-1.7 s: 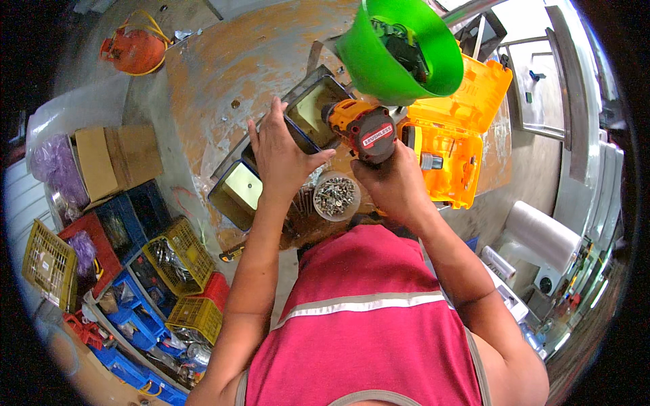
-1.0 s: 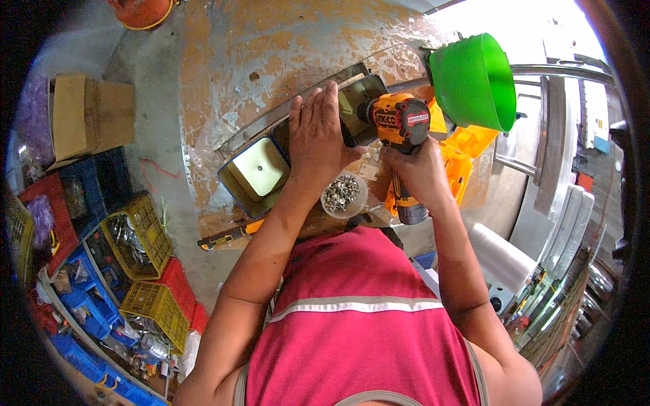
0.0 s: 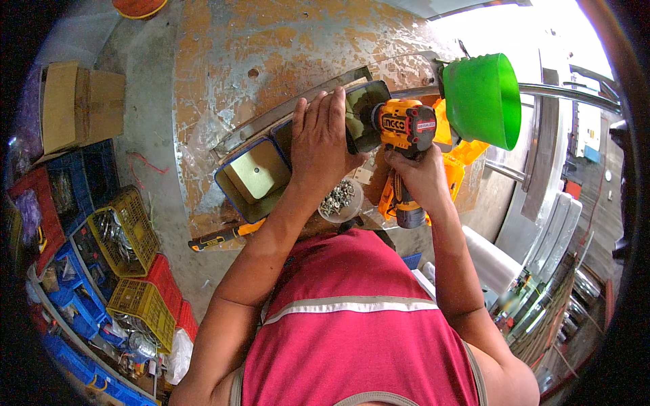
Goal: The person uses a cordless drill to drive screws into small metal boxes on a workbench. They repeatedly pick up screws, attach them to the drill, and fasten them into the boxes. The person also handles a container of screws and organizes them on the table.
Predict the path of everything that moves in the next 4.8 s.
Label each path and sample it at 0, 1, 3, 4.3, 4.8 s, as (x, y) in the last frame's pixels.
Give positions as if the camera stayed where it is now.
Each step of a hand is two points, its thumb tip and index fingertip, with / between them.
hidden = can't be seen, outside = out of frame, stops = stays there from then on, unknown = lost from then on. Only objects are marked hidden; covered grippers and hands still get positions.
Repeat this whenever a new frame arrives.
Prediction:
orange cordless drill: (406, 128) (403, 132) (392, 130) (393, 129) (425, 202)
right hand: (389, 156)/(392, 140) (388, 157)/(392, 142) (377, 152)/(392, 135) (383, 155)/(395, 130) (407, 228)/(439, 178)

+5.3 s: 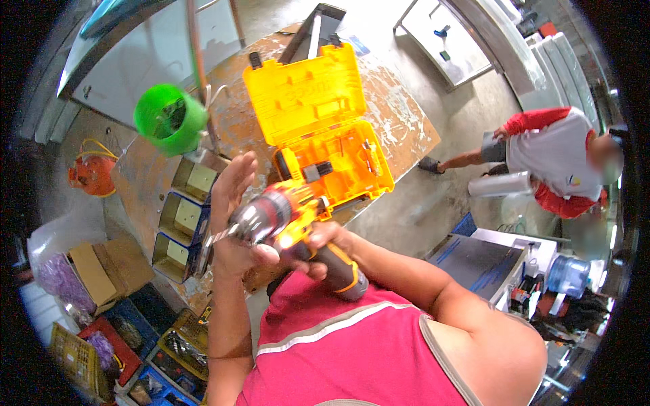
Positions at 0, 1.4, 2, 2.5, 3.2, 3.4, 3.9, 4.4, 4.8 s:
orange cordless drill: (289, 215) (355, 163) (385, 178) (396, 180) (416, 176) (395, 170) (314, 187) (317, 176) (319, 183)
twist drill bit: (216, 239) (307, 155) (350, 174) (341, 170) hidden hidden hidden hidden hidden
screwdriver bit: hidden hidden (347, 146) (347, 146) (335, 134) (325, 153) (247, 227) (256, 268) (268, 208)
left hand: (282, 252)/(245, 182) (340, 144)/(342, 152) (375, 176)/(356, 167) (353, 163)/(350, 167) (336, 138)/(330, 140) (328, 152)/(324, 150) (250, 230)/(240, 219) (267, 261)/(263, 252) (274, 212)/(266, 199)
right hand: (313, 231)/(274, 242) (348, 193)/(344, 183) (385, 209)/(379, 201) (393, 209)/(390, 202) (415, 206)/(411, 199) (403, 204)/(398, 199) (348, 227)/(325, 217) (341, 217)/(316, 208) (346, 225)/(324, 218)

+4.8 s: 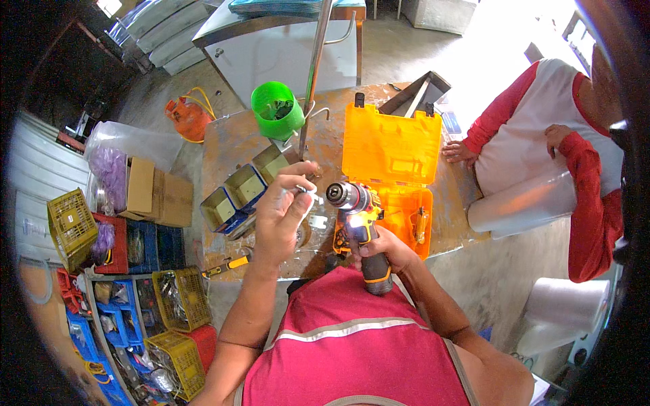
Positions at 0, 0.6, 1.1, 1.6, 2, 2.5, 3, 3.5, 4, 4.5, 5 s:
orange cordless drill: (361, 211) (356, 220) (359, 221) (350, 225) (350, 227) (351, 223) (357, 223) (350, 223) (351, 224) (356, 221) (342, 243)
screwdriver bit: (309, 193) (310, 199) (285, 235) (311, 208) (318, 208) (298, 205) (294, 220) (320, 202) (332, 200) (345, 201) (330, 224)
left hand: (311, 200)/(312, 190) (312, 206)/(307, 193) (296, 242)/(296, 236) (315, 212)/(313, 201) (321, 214)/(320, 204) (296, 210)/(301, 199) (300, 223)/(305, 220) (316, 203)/(324, 197) (333, 207)/(336, 183) (305, 207)/(277, 182) (355, 253)/(339, 197)
right hand: (363, 254)/(350, 241) (360, 262)/(348, 250) (362, 261)/(350, 251) (355, 267)/(345, 260) (356, 269)/(344, 261) (359, 263)/(344, 254) (363, 263)/(347, 251) (359, 265)/(345, 257) (359, 264)/(345, 257) (363, 267)/(345, 252) (358, 281)/(336, 274)

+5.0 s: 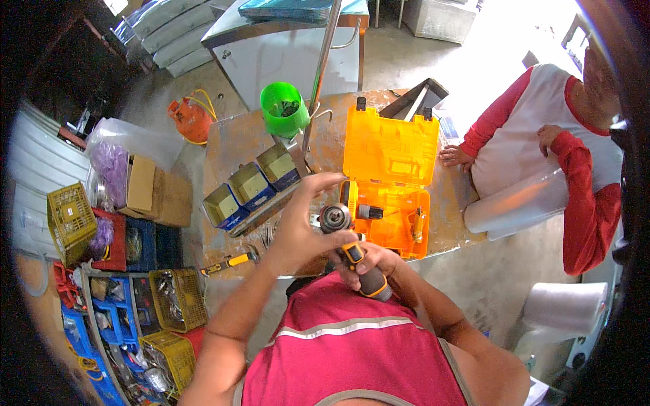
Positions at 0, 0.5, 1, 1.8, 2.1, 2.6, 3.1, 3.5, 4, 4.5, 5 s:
orange cordless drill: (344, 235) (366, 231) (364, 243) (336, 250) (342, 208) (416, 194) (382, 232) (371, 233) (373, 233) (344, 204) (321, 203)
screwdriver bit: (333, 216) (390, 175) (401, 202) (342, 225) (310, 190) (364, 159) (329, 201) (324, 198) (325, 208) (296, 193) (272, 191)
small silver screw: hidden hidden hidden hidden hidden hidden hidden hidden (281, 231) (262, 206) (260, 187)
left hand: (358, 241)/(343, 188) (392, 211)/(377, 186) (381, 225)/(378, 214) (345, 226)/(334, 221) (327, 219)/(312, 185) (282, 233)/(283, 231) (282, 235)/(284, 237) (283, 235)/(285, 231) (278, 230)/(277, 231) (258, 206)/(260, 203) (253, 186)/(257, 181)
right hand: (359, 272)/(337, 266) (385, 256)/(358, 253) (386, 277)/(364, 272) (351, 285)/(334, 278) (354, 253)/(338, 243) (389, 237)/(391, 204) (364, 259)/(364, 244) (355, 258)/(365, 225) (360, 259)/(367, 239) (326, 234)/(340, 206) (300, 234)/(309, 208)

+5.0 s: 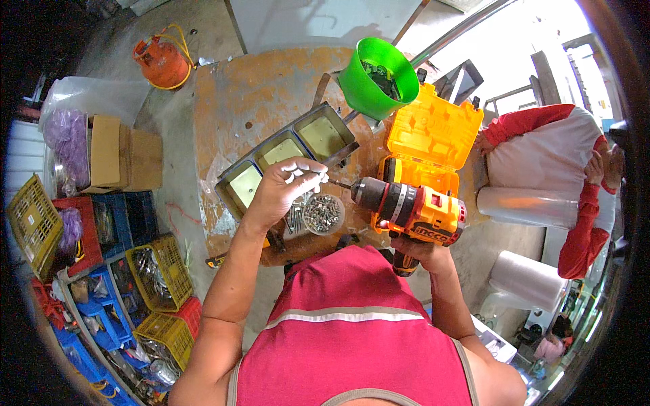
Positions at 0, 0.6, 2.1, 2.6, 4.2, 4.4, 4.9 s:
orange cordless drill: (414, 209) (409, 204) (358, 148) (355, 144) stops
screwdriver bit: (341, 184) (338, 176) (321, 138) (321, 136) (320, 141) (320, 140) (318, 136)
left hand: (315, 177)/(321, 171) (319, 171)/(325, 166) (331, 167)/(297, 119) (336, 168)/(291, 118) (331, 171)/(296, 122) stops
right hand: (390, 245)/(395, 212) (388, 238)/(394, 204) (352, 176)/(361, 157) (349, 170)/(358, 154) (342, 170)/(352, 157) (342, 170)/(352, 157) (338, 166)/(350, 153)

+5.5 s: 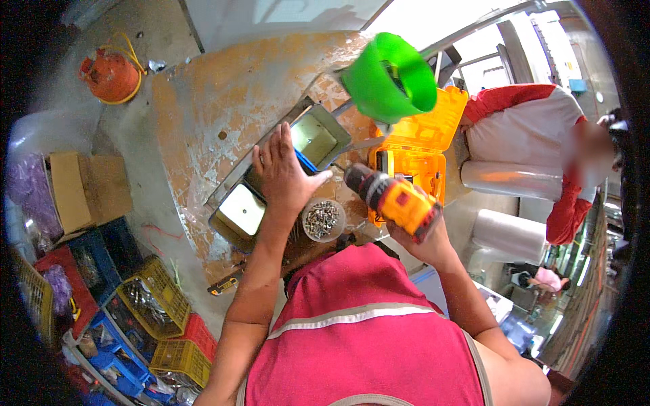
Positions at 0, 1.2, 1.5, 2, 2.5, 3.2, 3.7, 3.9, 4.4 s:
orange cordless drill: (398, 201) (431, 205) (429, 206) (432, 217) (436, 201) (417, 163) (426, 174) stops
screwdriver bit: (338, 166) (398, 195) (394, 199) (400, 203) (408, 181) hidden hidden hidden hidden
left hand: (327, 173)/(284, 122) (324, 250)/(312, 243) (314, 219)/(283, 207) (319, 155)/(285, 115) (317, 159)/(286, 122) (305, 269)/(293, 263) (318, 215)/(313, 205) (312, 219)/(309, 206) (305, 224)/(302, 214)
right hand: (387, 227)/(391, 194) (426, 216)/(419, 213) (423, 216)/(418, 214) (425, 227)/(421, 222) (431, 207)/(423, 207) (415, 168)/(411, 175) (402, 217)/(404, 210) (360, 224)/(361, 217) (325, 217)/(323, 209)

